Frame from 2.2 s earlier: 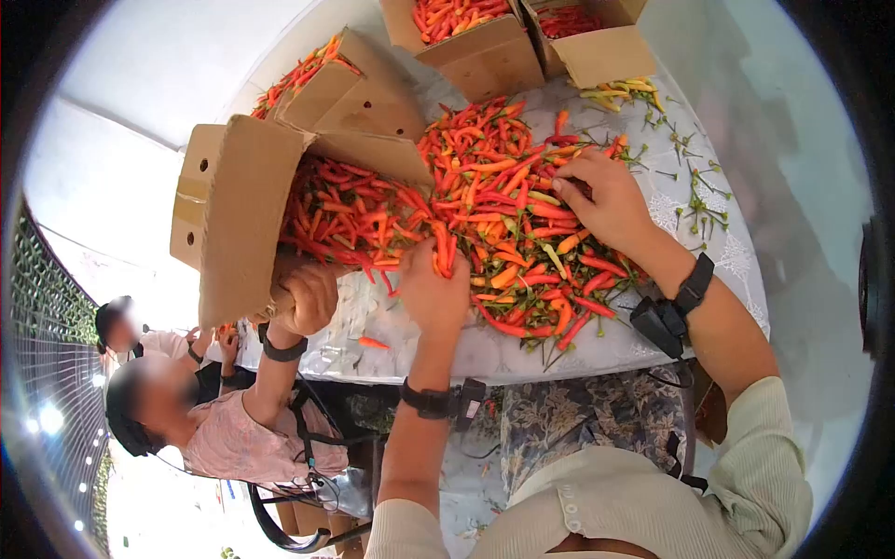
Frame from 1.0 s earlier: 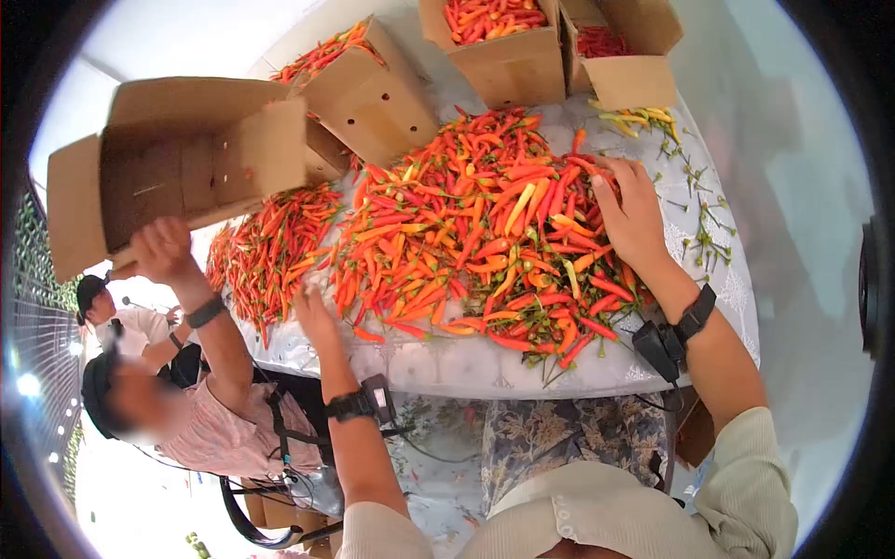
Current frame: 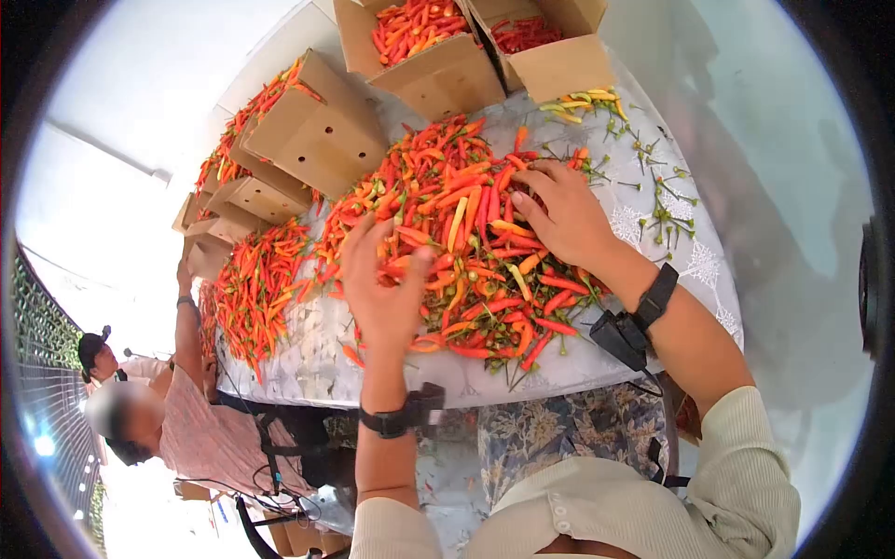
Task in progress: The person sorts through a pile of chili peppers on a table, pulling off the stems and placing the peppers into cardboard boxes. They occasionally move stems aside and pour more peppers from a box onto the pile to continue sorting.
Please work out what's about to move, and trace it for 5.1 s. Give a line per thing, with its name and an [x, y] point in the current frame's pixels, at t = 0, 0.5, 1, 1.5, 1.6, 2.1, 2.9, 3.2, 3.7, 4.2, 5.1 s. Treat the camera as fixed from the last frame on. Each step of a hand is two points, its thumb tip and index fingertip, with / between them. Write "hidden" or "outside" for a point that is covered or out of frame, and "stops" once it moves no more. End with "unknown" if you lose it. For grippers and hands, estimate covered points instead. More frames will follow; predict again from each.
bunch of red chili peppers: hidden hidden [413, 224] [434, 239] [430, 237] [440, 244] [446, 244] [458, 225] [423, 223] [433, 237] [429, 228]
left hand: [426, 251]/[384, 223] [402, 210]/[383, 181] [383, 210]/[394, 200] [388, 215]/[402, 210] [393, 214]/[408, 213] [420, 216]/[433, 216] [426, 216]/[436, 216] [471, 225]/[454, 201] [426, 214]/[424, 201] [466, 222]/[461, 218] [441, 224]/[428, 217]
right hand: [521, 198]/[524, 174] [521, 196]/[523, 180] [496, 225]/[472, 205] [473, 244]/[469, 230] [487, 226]/[481, 213] [530, 197]/[517, 182] [515, 198]/[522, 183] [495, 221]/[497, 199] [527, 179]/[535, 173] [510, 191]/[516, 187] [533, 172]/[540, 166]

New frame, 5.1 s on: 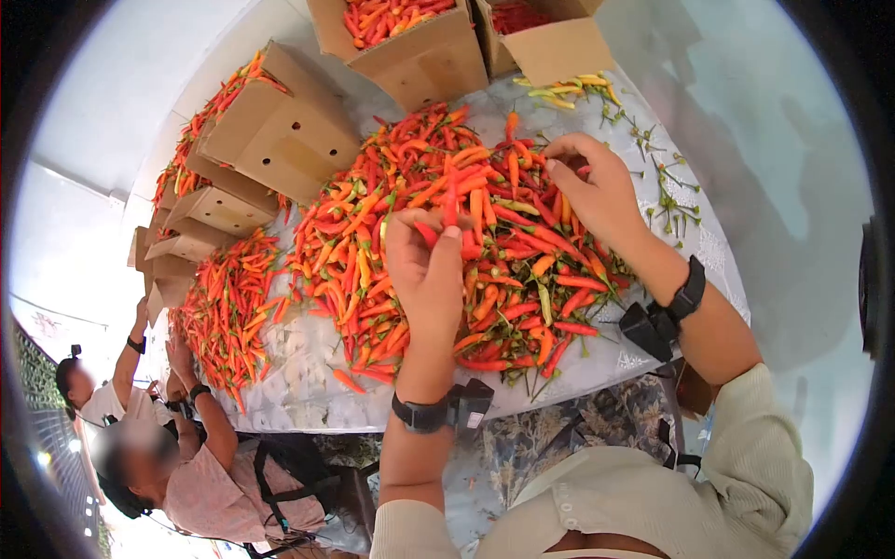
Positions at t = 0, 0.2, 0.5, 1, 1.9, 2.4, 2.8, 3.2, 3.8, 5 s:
bunch of red chili peppers: [436, 232] [420, 229] [420, 229] [425, 228] [445, 234] [437, 230] [440, 239] [480, 244] [481, 252] [442, 239]
left hand: [451, 227]/[435, 218] [434, 229]/[420, 208] [431, 216]/[445, 217] [428, 216]/[448, 217] [465, 216]/[473, 219] [455, 215]/[465, 214] [466, 220]/[465, 217] [507, 234]/[502, 234] [509, 247]/[507, 231] [470, 223]/[469, 221]
right hand: [548, 163]/[552, 155] [536, 199]/[555, 191] [531, 205]/[545, 200] [526, 212]/[531, 202] [519, 203]/[524, 191] [516, 197]/[522, 188] [509, 229]/[507, 216] [511, 219]/[506, 206] [511, 234]/[524, 226] [568, 164]/[567, 157]

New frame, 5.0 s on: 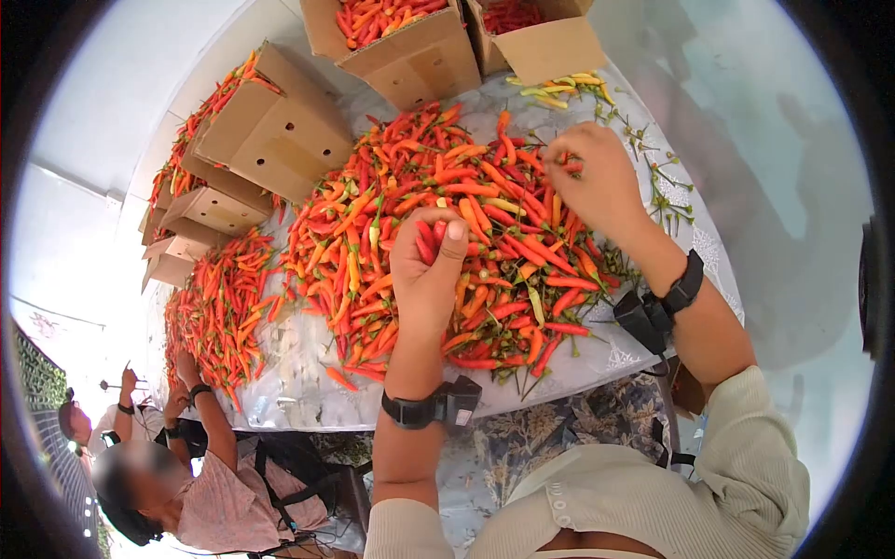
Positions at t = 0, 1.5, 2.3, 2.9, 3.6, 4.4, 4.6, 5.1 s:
bunch of red chili peppers: [431, 239] [433, 240] [431, 234] [434, 241] [460, 257] [430, 236] [421, 236] [430, 237]
left hand: [458, 224]/[458, 221] [424, 216]/[433, 207] [458, 218]/[455, 216] [465, 223]/[460, 211] [497, 248]/[491, 235] [457, 222]/[448, 216] [445, 217]/[440, 220] [459, 220]/[457, 221]
right hand: [558, 164]/[557, 156] [542, 155]/[542, 152] [538, 185]/[544, 176] [495, 245]/[499, 230] [500, 222]/[510, 224] [521, 200]/[534, 186] [520, 225]/[529, 213] [510, 218]/[515, 200]

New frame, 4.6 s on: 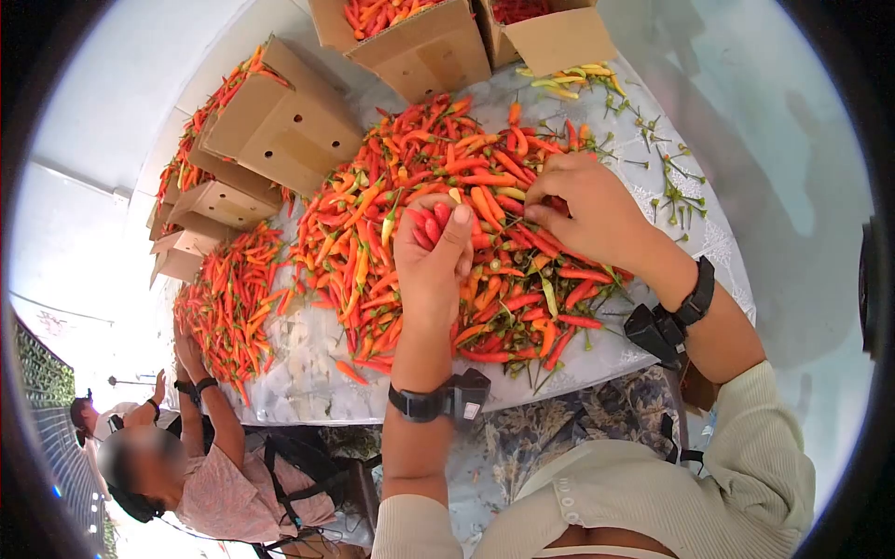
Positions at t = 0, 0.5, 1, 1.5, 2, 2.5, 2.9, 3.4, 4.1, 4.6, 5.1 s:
bunch of red chili peppers: [434, 225] [443, 227] [453, 230] [449, 230] [434, 239] [457, 232] [449, 231] [421, 234] hidden hidden hidden
long orange-red chili pepper: hidden hidden [494, 225] [496, 229] [494, 218] [501, 217] [496, 227] [507, 191] hidden hidden hidden
left hand: [458, 206]/[452, 209] [472, 209]/[470, 211] [490, 222]/[475, 204] [479, 211]/[482, 214] [408, 202]/[435, 199] [492, 222]/[484, 209] [471, 213]/[482, 213] [403, 196]/[426, 193] unknown
right hand: [533, 215]/[543, 203] [523, 208]/[528, 190] [508, 220]/[509, 213] [521, 195]/[515, 194] [523, 184]/[519, 185] [515, 200]/[509, 195] [519, 191]/[517, 188] [533, 172]/[535, 168] [550, 166]/[549, 159] [553, 155]/[551, 151] [524, 199]/[522, 190]

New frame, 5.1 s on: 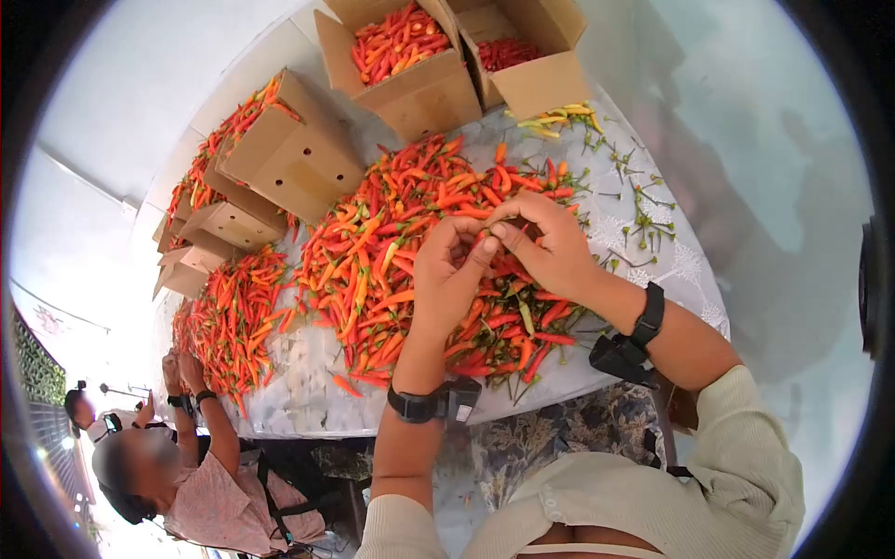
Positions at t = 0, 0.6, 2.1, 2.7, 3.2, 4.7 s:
bunch of orange and red chili peppers: [482, 235] [482, 257] [448, 257] [454, 255] [443, 255] [472, 270]
orange chili pepper: hidden hidden [503, 254] [480, 254] [446, 252] hidden
orange chili pepper: hidden hidden [483, 175] [474, 192] [464, 233] hidden
left hand: [492, 241]/[485, 229] [493, 260]/[488, 250] [477, 245]/[469, 243] [478, 247]/[474, 236] [421, 232]/[445, 230] [491, 271]/[494, 260]
right hand: [500, 230]/[499, 222] [494, 242]/[499, 244] [504, 216]/[506, 219] [500, 219]/[500, 222] [502, 235]/[501, 231] [493, 239]/[496, 261]

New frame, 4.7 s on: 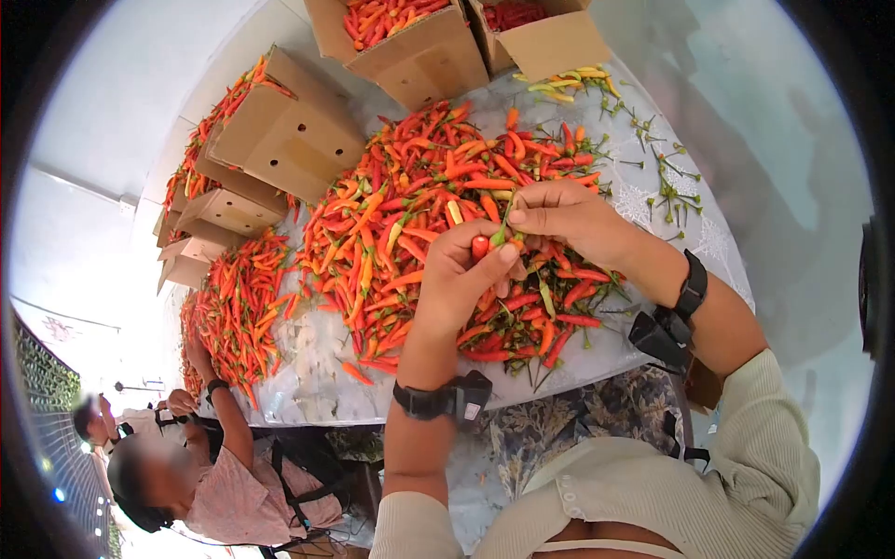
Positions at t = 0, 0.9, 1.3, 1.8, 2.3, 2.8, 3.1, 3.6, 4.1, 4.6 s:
bunch of orange and red chili peppers: [487, 249] [484, 244] [488, 245] [490, 242] [480, 226] [439, 243] [440, 243] [451, 233] [459, 238] [449, 236]
left hand: [508, 248]/[511, 236] [503, 241]/[506, 229] [517, 240]/[510, 228] [509, 236]/[507, 220] [479, 221]/[486, 210] [409, 215]/[436, 212] [407, 208]/[434, 206] [483, 222]/[470, 211] [495, 234]/[479, 218] [474, 217]/[477, 217]
right hand: [510, 213]/[514, 238] [519, 184]/[510, 209] [506, 222]/[505, 219] [508, 208]/[528, 221] [548, 146]/[541, 167] [543, 188]/[554, 180] [543, 198]/[552, 186] [511, 222]/[507, 206] [513, 210]/[509, 198] [570, 156]/[567, 134]

